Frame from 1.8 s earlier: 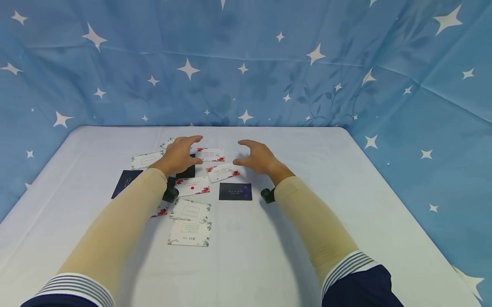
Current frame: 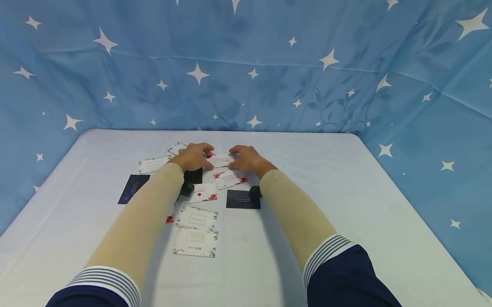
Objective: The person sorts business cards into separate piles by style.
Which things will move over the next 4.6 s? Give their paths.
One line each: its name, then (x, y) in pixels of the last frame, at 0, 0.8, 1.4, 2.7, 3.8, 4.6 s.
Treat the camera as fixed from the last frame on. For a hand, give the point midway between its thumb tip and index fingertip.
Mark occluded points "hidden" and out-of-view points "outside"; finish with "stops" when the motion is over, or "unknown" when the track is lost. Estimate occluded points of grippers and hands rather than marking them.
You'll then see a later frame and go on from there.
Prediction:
white card with red flowers: (220, 160) (224, 158) (241, 157) (239, 156) (239, 156) hidden
white card with red flowers: (230, 178) (230, 178) (230, 178) (233, 178) (234, 166) (241, 157)
left hand: (216, 159) (219, 155) (235, 153) (231, 171) (229, 165) (234, 156)
right hand: (232, 158) (239, 156) (254, 156) (245, 168) (249, 166) (254, 156)

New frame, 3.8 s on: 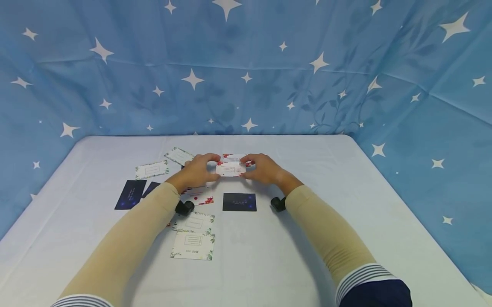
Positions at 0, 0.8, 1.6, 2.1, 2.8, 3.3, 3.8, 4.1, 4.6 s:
white card with red flowers: (230, 169) (236, 159) stops
left hand: (224, 167) (230, 158) (229, 159) (228, 158) (226, 154) (211, 168) (193, 188) (191, 193) (189, 196)
right hand: (244, 168) (249, 158) (249, 159) (250, 159) (238, 159) (218, 175) (209, 189) (208, 193) (210, 194)

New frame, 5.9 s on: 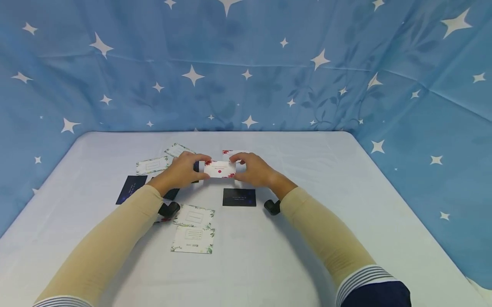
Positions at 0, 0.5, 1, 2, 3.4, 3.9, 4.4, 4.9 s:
white card with red flowers and red dot: (220, 169) (233, 158) stops
white card with red flowers: (161, 218) (161, 218) (161, 218) (161, 218) (161, 218) (161, 218) (150, 216) (149, 216)
left hand: (214, 168) (228, 159) (230, 156) (230, 156) (171, 185) (148, 207) (147, 216) (147, 216)
right hand: (235, 168) (247, 159) (247, 155) (248, 155) (200, 181) (178, 195) (167, 213) (168, 214)

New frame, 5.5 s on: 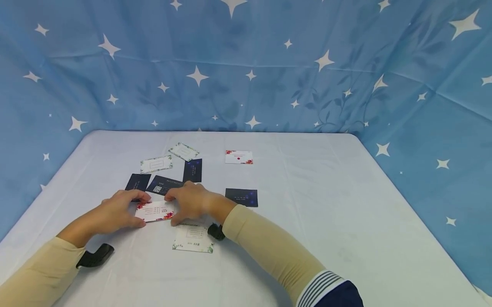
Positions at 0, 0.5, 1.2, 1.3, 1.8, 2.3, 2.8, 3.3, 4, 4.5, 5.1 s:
white card with red flowers: (155, 211) (170, 192) (226, 158) (231, 155) (240, 155) stops
left hand: (151, 213) (165, 195) (224, 158) (228, 156) (236, 155) (238, 158) (236, 156) (235, 156) (234, 171) (234, 198) (234, 195)
right hand: (170, 212) (185, 190) (241, 156) (246, 155) (253, 153) (254, 157) (252, 156) (252, 156) (252, 168) (253, 198) (256, 195)

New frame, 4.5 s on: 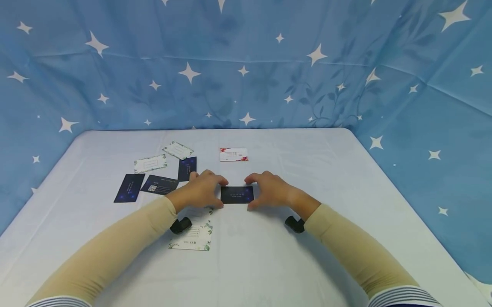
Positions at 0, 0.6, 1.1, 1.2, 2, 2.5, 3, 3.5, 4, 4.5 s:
dark navy business card: (237, 194) (238, 193) (238, 191) (239, 188) (262, 157) stops
left hand: (230, 196) (230, 193) (231, 192) (233, 189) (256, 158) (259, 155) (257, 154) (256, 153) (257, 153) (237, 159)
right hand: (248, 195) (252, 192) (253, 189) (254, 187) (277, 155) (278, 152) (277, 152) (277, 152) (276, 151) (263, 153)

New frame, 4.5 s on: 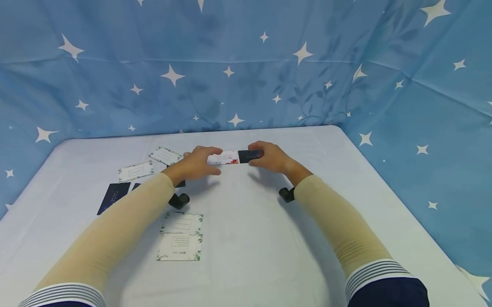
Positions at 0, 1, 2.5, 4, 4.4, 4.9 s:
dark navy business card: (181, 183) (181, 183) (188, 180) (251, 154) stops
left hand: (226, 162) (177, 179) (185, 177) (245, 154) stops
right hand: (252, 155) (185, 187) (206, 178) (268, 151) stops

